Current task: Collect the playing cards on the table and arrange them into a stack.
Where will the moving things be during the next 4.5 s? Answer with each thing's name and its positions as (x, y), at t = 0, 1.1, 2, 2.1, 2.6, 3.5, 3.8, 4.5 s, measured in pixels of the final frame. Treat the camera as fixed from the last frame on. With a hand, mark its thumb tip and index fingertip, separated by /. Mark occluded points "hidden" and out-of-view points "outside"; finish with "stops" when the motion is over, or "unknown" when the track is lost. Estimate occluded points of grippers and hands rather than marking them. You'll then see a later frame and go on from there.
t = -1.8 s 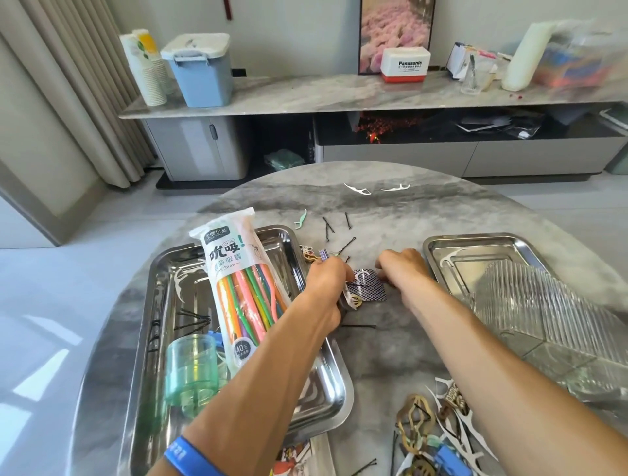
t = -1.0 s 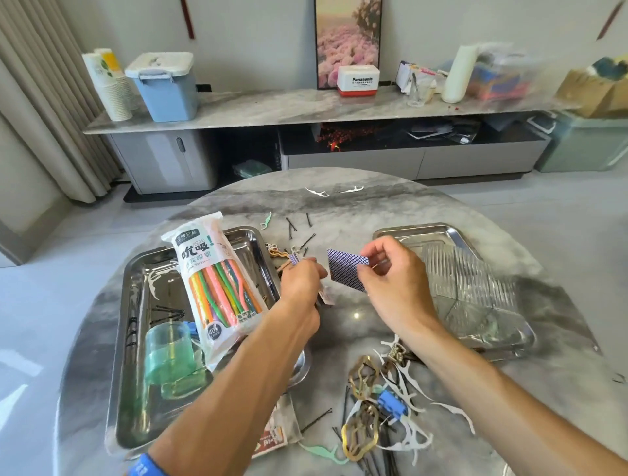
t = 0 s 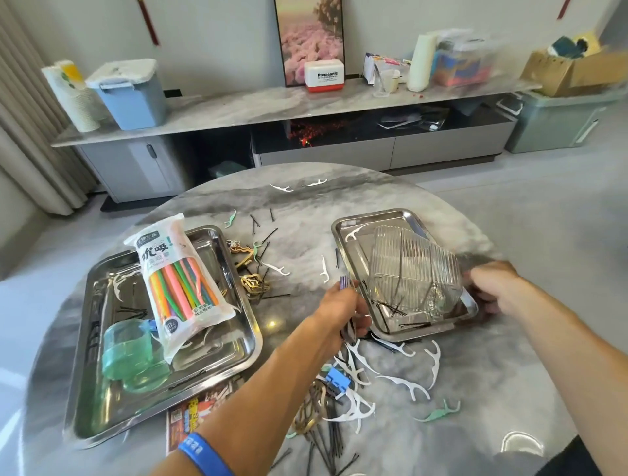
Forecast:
stack of playing cards: (346, 306) (189, 316) (28, 262) (13, 243) (101, 284) (64, 264) (51, 272) (189, 310)
large steel tray: (165, 329) (165, 329) (173, 251) (182, 216) (209, 232) (152, 296) (144, 308) (130, 318)
small steel tray: (402, 273) (347, 254) (335, 259) stops
bag of colorful straws: (177, 282) (177, 282) (177, 220) (185, 191) (216, 209) (158, 273) (148, 295) (131, 301)
green straw: hidden hidden hidden (154, 313) (112, 302) (63, 240) (60, 244) (274, 301)
left hand: (357, 314)/(362, 290) (204, 298)/(200, 272) (63, 277)/(54, 247) (50, 263)/(37, 231) (112, 303)/(108, 287) (85, 281)/(75, 256) (72, 292)/(71, 261) (221, 310)/(218, 289)
right hand: (470, 295)/(462, 290) (397, 265)/(393, 260) (267, 260)/(269, 263) (277, 238)/(273, 239) (298, 259)/(294, 257) (242, 306)/(243, 308) (228, 312)/(226, 307) (268, 296)/(258, 294)

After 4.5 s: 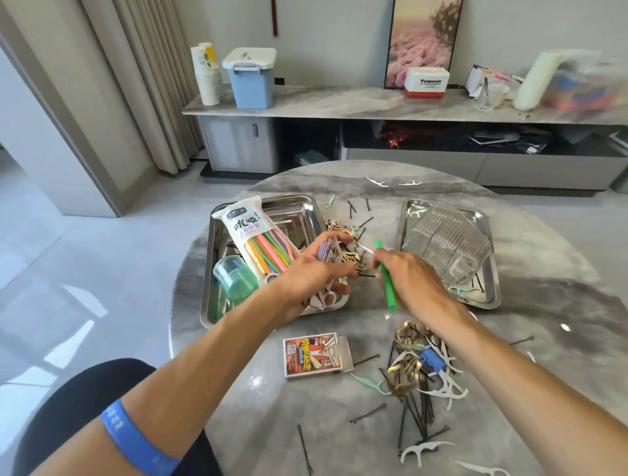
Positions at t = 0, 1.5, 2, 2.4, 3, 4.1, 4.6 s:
stack of playing cards: (328, 263) (405, 296) (379, 288) (385, 279) (430, 268) (384, 280) (379, 275)
green straw: (386, 276) (369, 343) stops
red playing card box: (313, 354) (336, 344) (336, 318) (335, 317) (357, 306) (371, 353) (365, 349)
left hand: (354, 269)/(355, 251) (342, 358)/(351, 319) (346, 334)/(344, 297) (347, 332)/(344, 294) (373, 330)/(368, 282) (384, 377)/(409, 326) (378, 363)/(399, 321)
right hand: (379, 270)/(370, 266) (385, 291)/(392, 258) (348, 289)/(372, 287) (355, 274)/(380, 274) (433, 218)/(436, 236) (364, 256)/(370, 256) (373, 280)/(363, 248)

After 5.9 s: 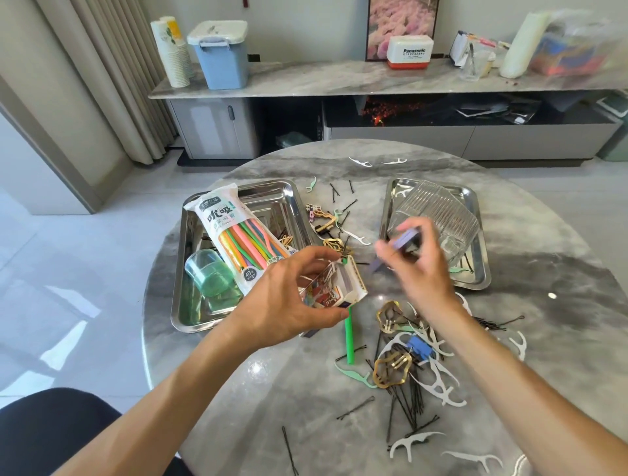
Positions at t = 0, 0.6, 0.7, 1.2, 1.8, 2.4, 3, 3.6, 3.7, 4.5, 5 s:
stack of playing cards: (395, 249) (396, 249) (392, 253) (392, 259) (391, 260) (354, 279) hidden hidden hidden hidden hidden
red playing card box: (332, 289) (337, 297) (339, 298) (341, 305) (342, 318) (346, 291) (351, 292) (345, 286) (343, 287) (336, 292) (341, 295)
left hand: (350, 316)/(341, 258) (360, 319)/(347, 264) (360, 316)/(347, 272) (366, 322)/(354, 288) (358, 313)/(356, 298) (359, 316)/(356, 256) (365, 308)/(359, 247) (364, 310)/(348, 259) (367, 309)/(339, 263) (358, 311)/(344, 283) (363, 313)/(354, 256)
right hand: (384, 237)/(401, 229) (410, 227)/(396, 218) (403, 232)/(392, 222) (380, 251)/(387, 228) (366, 271)/(384, 239) (370, 264)/(368, 252) (380, 260)/(383, 245) (357, 277)/(367, 255) (358, 278)/(364, 261) (350, 287)/(360, 291) (353, 281)/(357, 281)

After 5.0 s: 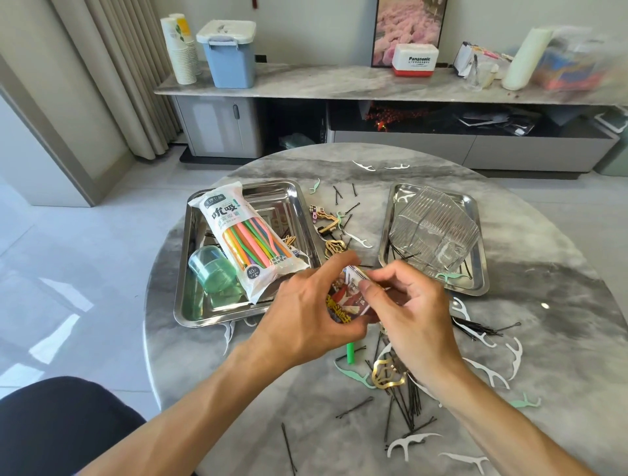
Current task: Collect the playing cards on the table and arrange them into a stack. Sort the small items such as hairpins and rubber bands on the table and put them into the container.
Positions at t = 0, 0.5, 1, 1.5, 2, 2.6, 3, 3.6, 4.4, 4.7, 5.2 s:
red playing card box: (346, 295) (346, 291) (344, 316) (347, 316) (354, 303) (353, 308) (346, 298) (350, 295) (338, 293) (344, 302) (302, 357)
left hand: (367, 314)/(360, 258) (367, 313)/(355, 257) (339, 271)/(346, 272) (361, 285)/(345, 267) (373, 327)/(367, 284) (375, 329)/(360, 282) (368, 318)/(352, 277) (365, 320)/(361, 282) (364, 314)/(351, 263) (352, 304)/(348, 265) (279, 275)/(276, 263)
right hand: (358, 282)/(363, 282) (354, 284)/(357, 272) (357, 281)/(359, 279) (363, 279)/(360, 277) (373, 275)/(369, 278) (359, 282)/(362, 286) (364, 284)/(355, 273) (371, 280)/(365, 274) (350, 295)/(346, 266) (365, 291)/(366, 280) (304, 279)/(301, 277)

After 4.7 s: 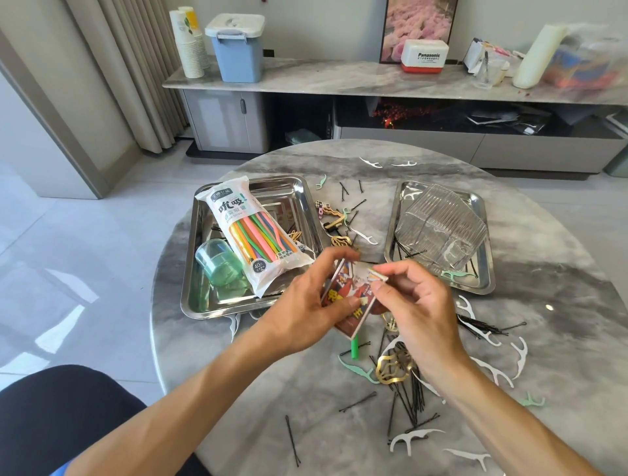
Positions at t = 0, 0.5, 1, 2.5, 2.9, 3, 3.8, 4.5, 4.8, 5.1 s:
bag of colorful straws: (250, 233) (245, 223) (266, 205) (334, 201) (341, 212) (343, 217) (327, 203) (321, 198) (325, 205) (325, 207)
green straw: (354, 346) (354, 346) (354, 346) (354, 346) (354, 346) (354, 346) (360, 282) (413, 189) (366, 213) (348, 216)
red playing card box: (350, 297) (304, 348) stops
left hand: (358, 299)/(355, 261) (285, 269)/(282, 257) (285, 256)/(282, 249) (355, 249)/(355, 242) (341, 257)/(340, 259) (330, 244)/(331, 248) (305, 212)/(303, 212) (296, 206)/(293, 203) (313, 214)/(308, 215) (313, 214)/(309, 215)
right hand: (371, 286)/(372, 276) (310, 273)/(307, 271) (279, 250)/(289, 243) (363, 238)/(360, 223) (360, 253)/(364, 265) (367, 253)/(374, 269) (362, 275)/(374, 255) (385, 198)/(416, 181) (341, 209)/(355, 200) (340, 214)/(350, 202)

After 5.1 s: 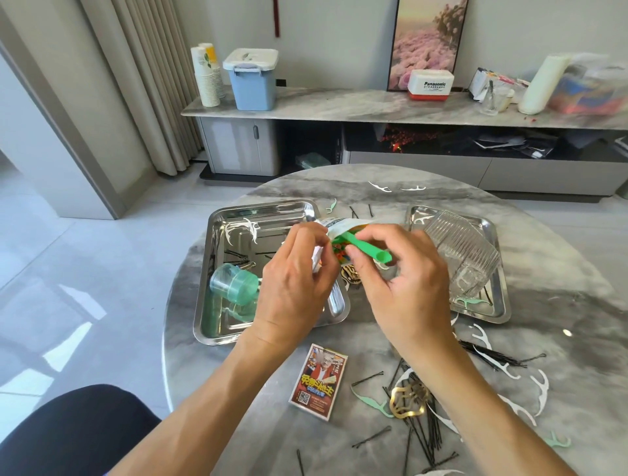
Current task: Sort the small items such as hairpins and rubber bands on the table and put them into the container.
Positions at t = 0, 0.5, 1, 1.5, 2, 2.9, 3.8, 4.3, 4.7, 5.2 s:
bag of colorful straws: (341, 240) (343, 241) (352, 244) (406, 267) (361, 343) (357, 352) (366, 365) (361, 360) (501, 311) (574, 326)
green straw: (363, 246) (346, 238) hidden hidden hidden hidden hidden hidden hidden hidden
left hand: (328, 243)/(323, 244) (329, 243)/(324, 243) (339, 251)/(336, 251) (376, 252)/(353, 204) (367, 263)/(364, 263) (334, 246)/(333, 252) (363, 271)/(357, 269) (340, 251)/(341, 257) (378, 294)/(379, 290) (372, 361)/(383, 338)
right hand: (354, 244)/(365, 232) (352, 247)/(353, 243) (368, 234)/(393, 222) (454, 210)/(439, 203) (404, 251)/(391, 255) (390, 249)/(394, 252) (358, 265)/(355, 266) (350, 274)/(347, 263) (480, 255)/(480, 256) (575, 295)/(571, 290)

